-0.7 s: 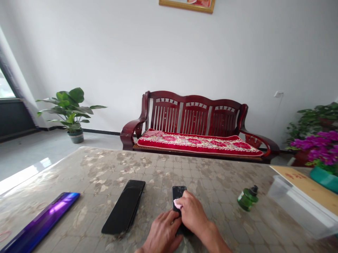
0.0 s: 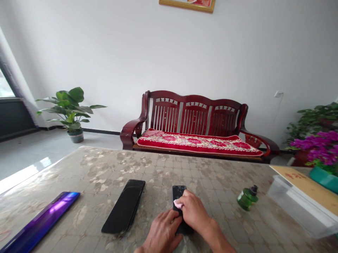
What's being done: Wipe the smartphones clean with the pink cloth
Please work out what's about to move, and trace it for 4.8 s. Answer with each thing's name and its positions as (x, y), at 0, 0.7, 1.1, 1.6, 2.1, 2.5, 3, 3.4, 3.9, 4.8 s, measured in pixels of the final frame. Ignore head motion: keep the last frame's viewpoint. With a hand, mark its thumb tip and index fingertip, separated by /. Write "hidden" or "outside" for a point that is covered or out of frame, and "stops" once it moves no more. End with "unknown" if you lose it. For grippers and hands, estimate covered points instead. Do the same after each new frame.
small pink cloth: (178, 203) (177, 202) (177, 196) (177, 199) (178, 211) (178, 213) (178, 216) (178, 213) (184, 202) (184, 201)
left hand: (179, 234)/(183, 224) (179, 235)/(183, 224) (178, 236)/(182, 224) (179, 235)/(183, 224) (173, 220)/(177, 220) (169, 214)/(178, 207) (178, 210)/(186, 200) (175, 209)/(187, 196) (164, 216)/(167, 199) (178, 242)/(179, 213)
right hand: (182, 205)/(177, 211) (183, 205)/(176, 208) (182, 199)/(174, 200) (182, 202)/(174, 204) (185, 218)/(176, 219) (186, 221)/(177, 219) (187, 222)/(177, 220) (186, 220)/(178, 219) (190, 208)/(181, 202) (190, 207)/(181, 201)

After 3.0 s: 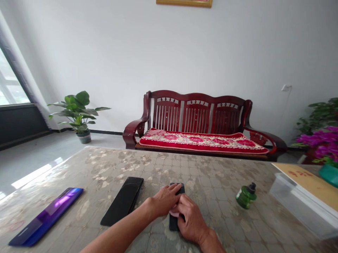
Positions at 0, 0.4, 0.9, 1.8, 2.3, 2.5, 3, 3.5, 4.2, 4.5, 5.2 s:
dark blue-black smartphone: (177, 205) (177, 205) (175, 201) (178, 210) (180, 211) (181, 213) (181, 212) (181, 212) (179, 209) stops
small pink cloth: (174, 212) (174, 210) (180, 199) (181, 198) (181, 194) (179, 195) (181, 199) (182, 197) (181, 203) (178, 188) (176, 186)
left hand: (175, 207)/(183, 197) (172, 206)/(184, 193) (160, 212)/(165, 196) (174, 237)/(176, 210) (172, 235)/(176, 219) (174, 241)/(177, 225) (174, 241)/(178, 215) (172, 242)/(179, 215) (172, 236)/(178, 214) (173, 235)/(178, 214) (174, 232)/(177, 219)
right hand: (182, 219)/(173, 216) (182, 216)/(173, 215) (186, 205)/(177, 199) (187, 204)/(178, 198) (186, 198)/(179, 193) (185, 200)/(177, 195) (187, 203)/(178, 199) (188, 201)/(179, 199) (187, 206)/(177, 203) (183, 190)/(176, 190) (180, 187)/(174, 190)

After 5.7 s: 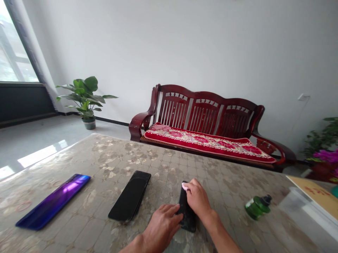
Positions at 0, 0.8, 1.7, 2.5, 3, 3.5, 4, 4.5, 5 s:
dark blue-black smartphone: (187, 205) (187, 203) (187, 205) (183, 196) (185, 195) (184, 194) stops
small pink cloth: (185, 186) (185, 204) (184, 176) (193, 172) (181, 189) (180, 192) (185, 189) (191, 186) (196, 184)
left hand: (178, 224)/(183, 220) (178, 225)/(183, 221) (177, 224)/(178, 206) (171, 201)/(175, 204) (174, 199)/(176, 197) (172, 199)/(174, 196) (171, 199)/(174, 196) stops
right hand: (189, 188)/(183, 190) (192, 207)/(182, 206) (188, 176)/(184, 176) (197, 174)/(193, 172) (186, 194)/(179, 186) (184, 197)/(178, 188) (189, 194)/(183, 186) (194, 192)/(188, 184) (200, 188)/(194, 181)

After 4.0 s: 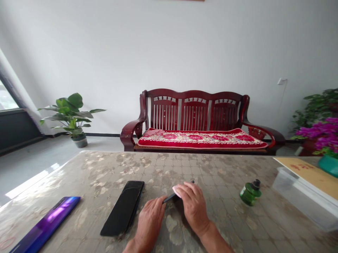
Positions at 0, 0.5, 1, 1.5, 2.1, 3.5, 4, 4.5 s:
dark blue-black smartphone: (176, 195) (175, 195) (175, 195) (176, 195) (182, 193) (181, 187) stops
small pink cloth: (177, 190) (182, 186) (188, 183) (187, 182) (189, 182) (191, 179) (189, 179) (191, 177)
left hand: (164, 203)/(168, 199) (164, 203)/(167, 199) (163, 202)/(167, 199) (162, 201)/(167, 196) (184, 187)/(185, 189) (174, 187)/(176, 185) (174, 188)/(175, 185) (173, 186)/(174, 183)
right hand: (181, 194)/(175, 188) (187, 191)/(180, 184) (192, 186)/(185, 180) (193, 185)/(186, 180) (195, 186)/(188, 180) (196, 183)/(190, 176) (195, 184)/(188, 176) (193, 182)/(191, 175)

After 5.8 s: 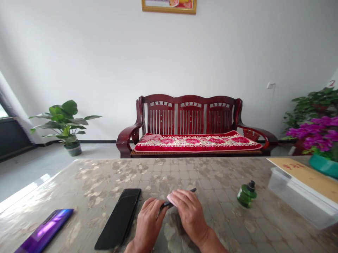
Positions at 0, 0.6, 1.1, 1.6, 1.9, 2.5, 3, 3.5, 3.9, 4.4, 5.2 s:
dark blue-black smartphone: (176, 201) (174, 202) (173, 203) (174, 203) (174, 203) (175, 202) (175, 203) (176, 201) (180, 206) (186, 216) (184, 217)
small pink cloth: (172, 199) (173, 197) (179, 192) (185, 188) (182, 190) (186, 185) (179, 191) (192, 183) (196, 182) (190, 184) (181, 189)
left hand: (166, 206)/(167, 206) (166, 207)/(164, 209) (166, 207)/(165, 211) (165, 208)/(164, 213) (165, 209)/(163, 214) (165, 210)/(163, 215) (164, 210)/(163, 215) (164, 210)/(164, 215) (170, 218)/(170, 221) outside/(185, 226) (191, 251)/(192, 229)
right hand: (176, 204)/(169, 196) (179, 202)/(171, 195) (184, 199)/(177, 191) (190, 193)/(183, 186) (188, 194)/(180, 188) (191, 191)/(184, 183) (186, 195)/(177, 188) (194, 187)/(191, 182) (197, 184)/(196, 179) (190, 185)/(189, 181) (184, 191)/(181, 188)

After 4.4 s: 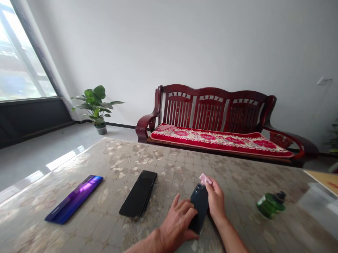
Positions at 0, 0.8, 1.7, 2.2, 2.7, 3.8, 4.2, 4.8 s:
small pink cloth: (205, 179) (195, 181) (203, 205) (202, 198) (201, 186) (193, 185) (193, 200) (199, 196)
left hand: (201, 245)/(198, 216) (201, 241)/(204, 221) (200, 234)/(204, 226) (196, 231)/(201, 230) (192, 236)/(201, 233) (194, 236)/(202, 236) (197, 238)/(201, 237) (196, 238)/(202, 236)
right hand: (206, 180)/(205, 176) (198, 184)/(195, 180) (209, 211)/(201, 204) (205, 199)/(198, 197) (205, 190)/(199, 187) (198, 189)/(192, 189) (200, 203)/(191, 202) (206, 199)/(196, 197)

